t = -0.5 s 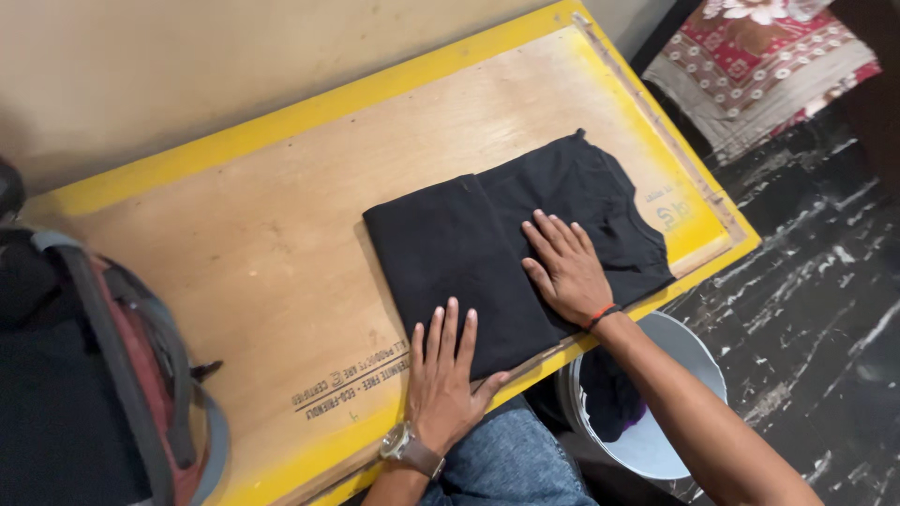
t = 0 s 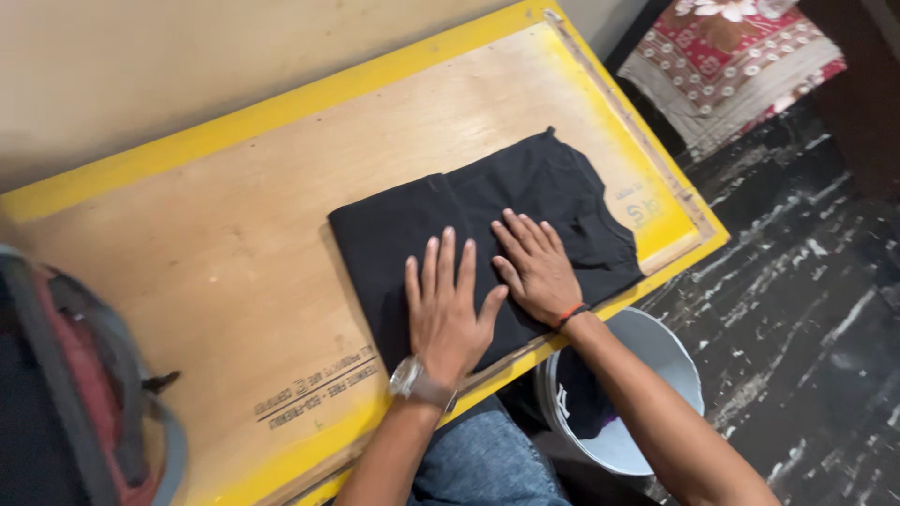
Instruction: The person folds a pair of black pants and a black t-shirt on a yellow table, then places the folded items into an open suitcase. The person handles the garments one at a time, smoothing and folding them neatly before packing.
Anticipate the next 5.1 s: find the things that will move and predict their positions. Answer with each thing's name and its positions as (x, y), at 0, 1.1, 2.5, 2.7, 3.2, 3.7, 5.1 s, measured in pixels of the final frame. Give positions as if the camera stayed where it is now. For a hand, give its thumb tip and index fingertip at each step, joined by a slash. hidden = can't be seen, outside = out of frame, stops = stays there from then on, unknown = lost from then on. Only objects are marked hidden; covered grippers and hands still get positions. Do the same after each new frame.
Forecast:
black buttoned t-shirt: (478, 253) (485, 261) (440, 288) (430, 298) (437, 296) (437, 293) (363, 316)
left hand: (500, 292)/(465, 248) (602, 319)/(557, 244) (446, 378)/(427, 354) (436, 387)/(422, 363) (446, 364)/(396, 332) (420, 359)/(376, 345) (350, 324)/(287, 294)
right hand: (498, 262)/(498, 224) (645, 258)/(644, 270) (350, 288)/(353, 236) (366, 261)/(366, 223) (424, 244)/(420, 212) (424, 238)/(418, 206) (388, 285)/(393, 232)

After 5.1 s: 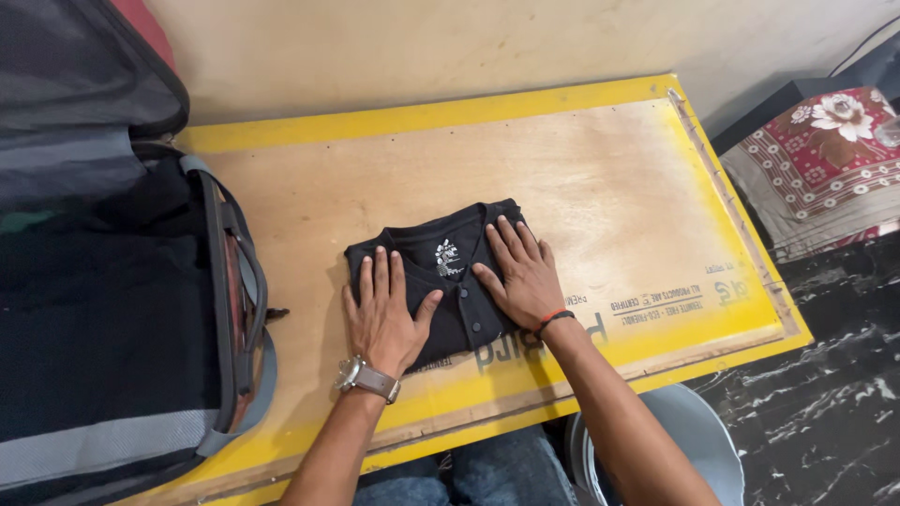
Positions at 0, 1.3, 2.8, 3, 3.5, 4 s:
black buttoned t-shirt: (450, 290) (446, 292) (458, 292) (462, 304) (401, 304) outside
left hand: (439, 292)/(392, 251) (428, 242)/(414, 226) (384, 286)/(354, 291) (382, 289)/(361, 296) (262, 291)/(249, 274) outside
right hand: (478, 269)/(494, 225) (456, 266)/(464, 229) (522, 270)/(532, 276) (527, 285)/(538, 284) (507, 278)/(501, 258) (124, 246)/(125, 222)

